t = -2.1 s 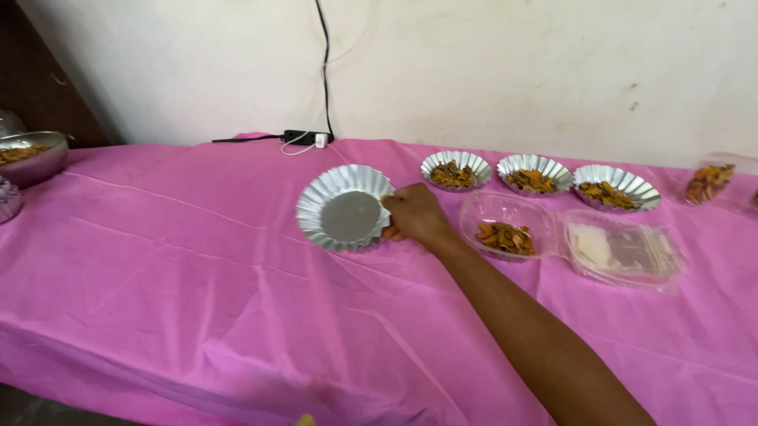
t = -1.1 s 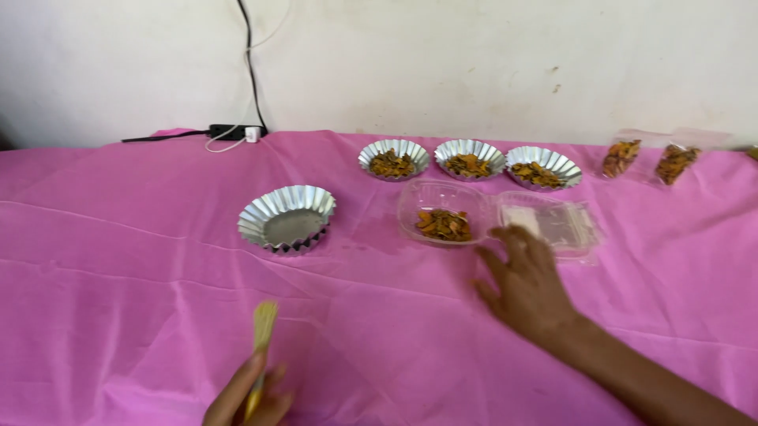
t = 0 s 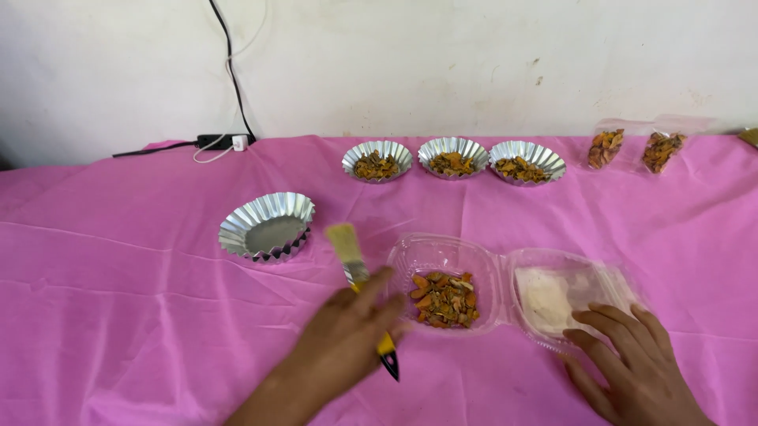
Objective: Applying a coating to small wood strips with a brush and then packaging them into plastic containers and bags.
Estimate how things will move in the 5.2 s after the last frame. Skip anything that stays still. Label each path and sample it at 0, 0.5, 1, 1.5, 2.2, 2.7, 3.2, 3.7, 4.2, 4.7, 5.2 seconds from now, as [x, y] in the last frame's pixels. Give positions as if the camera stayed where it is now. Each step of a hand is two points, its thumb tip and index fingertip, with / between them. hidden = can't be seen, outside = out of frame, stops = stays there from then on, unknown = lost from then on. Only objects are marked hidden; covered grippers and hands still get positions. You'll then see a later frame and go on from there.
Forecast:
yellow-handled paintbrush: [365, 298] [275, 212] [279, 236] stops
small clear zip bag: hidden hidden hidden [599, 303] [620, 300] [586, 271] [502, 279] [509, 312] [505, 309] [522, 291] [510, 319]
left hand: [381, 333]/[405, 297] [292, 226]/[293, 206] [272, 262]/[270, 212] [391, 272]/[375, 258] [386, 275]/[373, 261] [491, 305]/[499, 304] [494, 282]/[473, 311] [496, 305]/[501, 319] [505, 305]/[474, 321] [511, 317]/[499, 322] [518, 344]/[498, 349]
right hand: [564, 361]/[569, 336] [559, 380]/[573, 339] [612, 366]/[622, 321] [632, 299]/[667, 333] [679, 282]/[679, 292] [614, 267]/[611, 275] [477, 346]/[490, 245] [480, 341]/[494, 263] [473, 354]/[503, 250] [485, 335]/[523, 333] [488, 361]/[537, 355]

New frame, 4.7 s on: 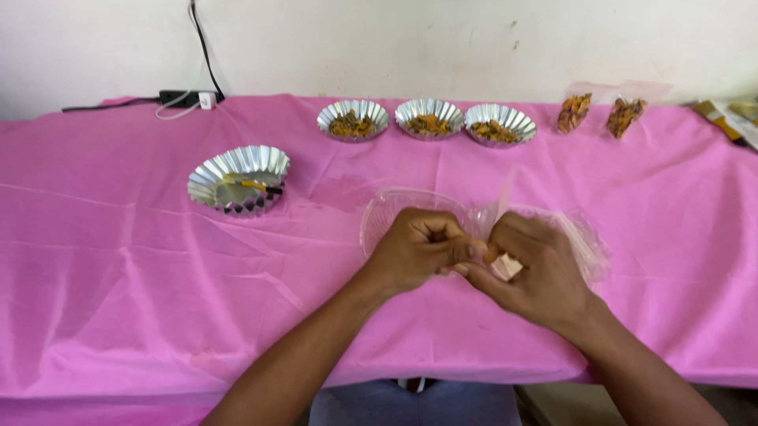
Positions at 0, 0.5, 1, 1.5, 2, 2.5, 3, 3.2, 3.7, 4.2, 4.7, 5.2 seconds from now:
small clear zip bag: [493, 225] [480, 247] [532, 323] [508, 362] [495, 381] [461, 369] [459, 396] [459, 391] [477, 392] [470, 409] [467, 406] [470, 415]
left hand: [481, 248]/[470, 254] [487, 267]/[468, 274] [519, 352]/[470, 345] [495, 367]/[463, 386] [456, 366]/[468, 380] [451, 410]/[452, 357] [433, 415]/[444, 394] [446, 419]/[447, 379] [472, 422]/[463, 379] outside/[450, 392] outside/[448, 385] outside/[445, 390]
right hand: [457, 267]/[492, 264] [458, 287]/[503, 281] [527, 342]/[573, 366] outside/[537, 338] [479, 391]/[500, 327] [551, 389]/[568, 329] [510, 408]/[526, 405] [514, 390]/[520, 379] [529, 373]/[547, 378] [546, 417]/[550, 413] [540, 406]/[516, 405] outside

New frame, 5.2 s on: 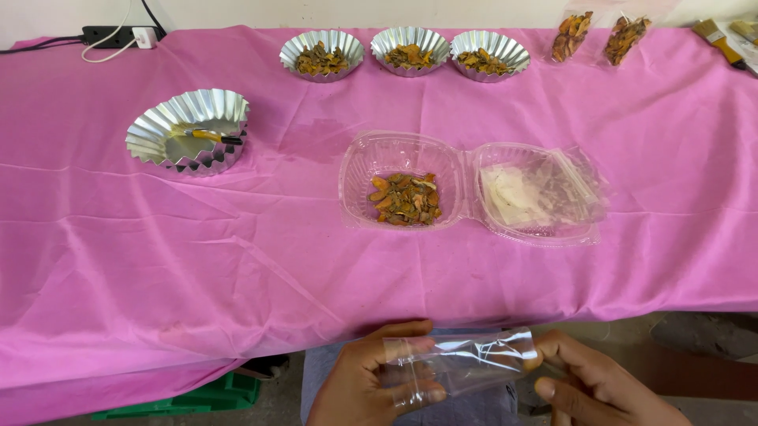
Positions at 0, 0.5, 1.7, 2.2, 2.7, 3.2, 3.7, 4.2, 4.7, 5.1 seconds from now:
small clear zip bag: [462, 364] [461, 362] [489, 348] [505, 277] [479, 186] [470, 163] [470, 161] [468, 158] [466, 155] [458, 157]
bunch of orange-brown wood strips: [405, 199] [405, 199] [405, 199] [405, 199] [405, 199] [413, 201] [395, 147] [423, 147] [431, 143] [439, 154]
left hand: [442, 395]/[436, 343] [440, 393]/[436, 347] [480, 374]/[484, 337] [465, 285]/[480, 276] [400, 166]/[407, 168] [400, 199]/[426, 188] [402, 154]/[409, 163] [432, 149]/[444, 131] [448, 142]/[447, 125] [441, 160]/[437, 151]
right hand: [537, 385]/[514, 374] [530, 375]/[524, 361] [464, 373]/[448, 319] [480, 316]/[483, 227] [466, 233]/[462, 154] [462, 197]/[455, 127] [455, 203]/[456, 124] [449, 198]/[455, 119] [442, 188]/[451, 124] [433, 193]/[450, 127]

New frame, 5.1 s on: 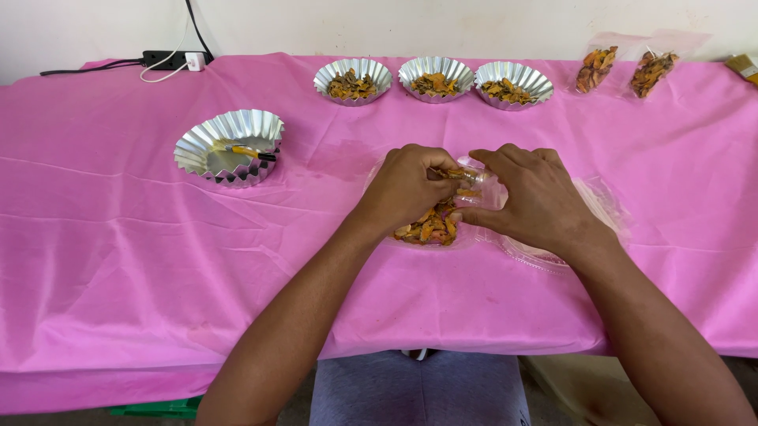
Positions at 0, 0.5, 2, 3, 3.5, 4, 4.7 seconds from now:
small clear zip bag: [481, 185] [476, 191] [569, 159] [491, 192] [479, 194] [474, 198] [473, 201]
bunch of orange-brown wood strips: [462, 181] [457, 184] [441, 217] [438, 211] [438, 196] stops
left hand: [464, 187]/[460, 178] [453, 191]/[449, 169] [438, 235]/[440, 204] [412, 213]/[406, 214] [424, 192]/[445, 177] [426, 200]/[453, 186] [438, 192]/[450, 174]
right hand: [455, 218]/[474, 156] [453, 223]/[467, 160] [569, 133]/[575, 93] [472, 222]/[483, 155] [463, 221]/[471, 155] [458, 226]/[461, 162] [449, 231]/[458, 166]

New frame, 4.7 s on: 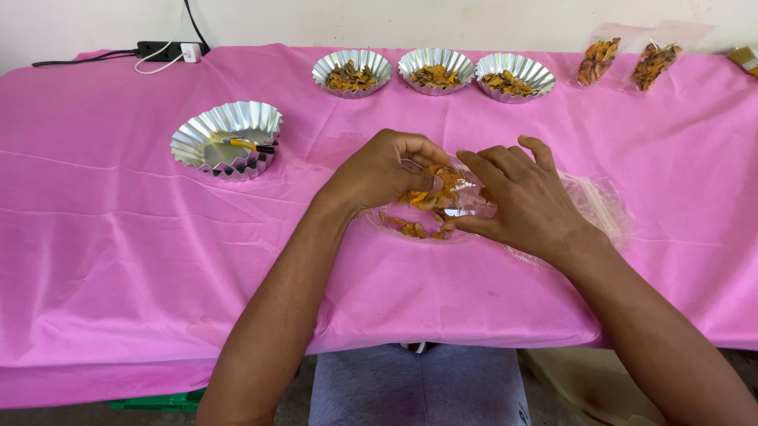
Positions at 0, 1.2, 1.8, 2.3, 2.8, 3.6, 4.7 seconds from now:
small clear zip bag: [474, 193] [476, 178] [481, 175] [487, 169] [559, 146] [530, 151] [468, 186]
bunch of orange-brown wood strips: [436, 189] [454, 172] [471, 167] [480, 164] [555, 158] [539, 161] [451, 186]
left hand: [439, 183]/[451, 165] [438, 169]/[466, 147] [451, 163]/[472, 147] [468, 143]/[479, 129] [435, 148]/[444, 152] [423, 204]/[427, 205] [438, 185]/[452, 171]
right hand: [449, 223]/[459, 157] [448, 203]/[477, 141] [447, 201]/[480, 136] [447, 198]/[497, 117] [586, 110]/[575, 100] [492, 179]/[523, 111] [447, 214]/[463, 145]

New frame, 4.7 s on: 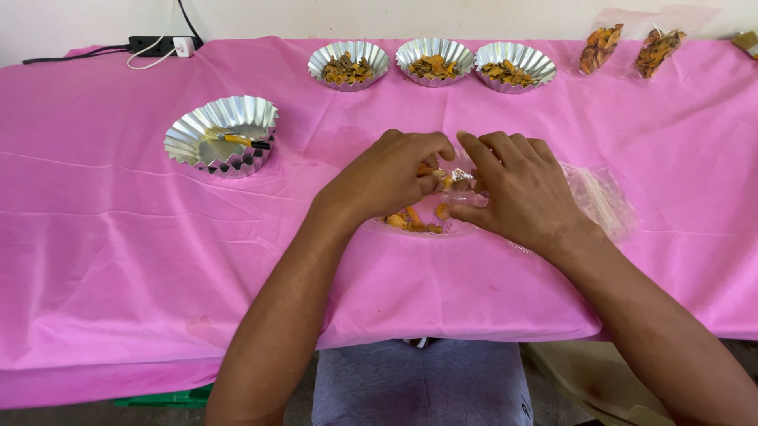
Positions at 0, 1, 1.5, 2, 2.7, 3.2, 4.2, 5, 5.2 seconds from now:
small clear zip bag: [465, 180] [468, 172] [465, 169] [469, 166] [557, 142] [519, 169] [530, 152] [519, 160] [519, 159]
bunch of orange-brown wood strips: [448, 180] [455, 167] [459, 164] [467, 164] [554, 153] [515, 179] [524, 159] [516, 166] [515, 166]
left hand: [435, 179]/[449, 164] [443, 168]/[450, 130] [439, 170]/[457, 135] [443, 163]/[456, 141] [443, 120]/[438, 124] [453, 134]/[467, 107] [421, 195]/[435, 196] [451, 215]/[450, 207] [439, 241]/[452, 202]
right hand: [444, 208]/[459, 137] [442, 199]/[472, 132] [440, 199]/[470, 132] [441, 200]/[474, 128] [587, 102]/[551, 82] [561, 148]/[519, 113] [524, 133]/[545, 96] [511, 156]/[540, 106] [508, 156]/[538, 105]

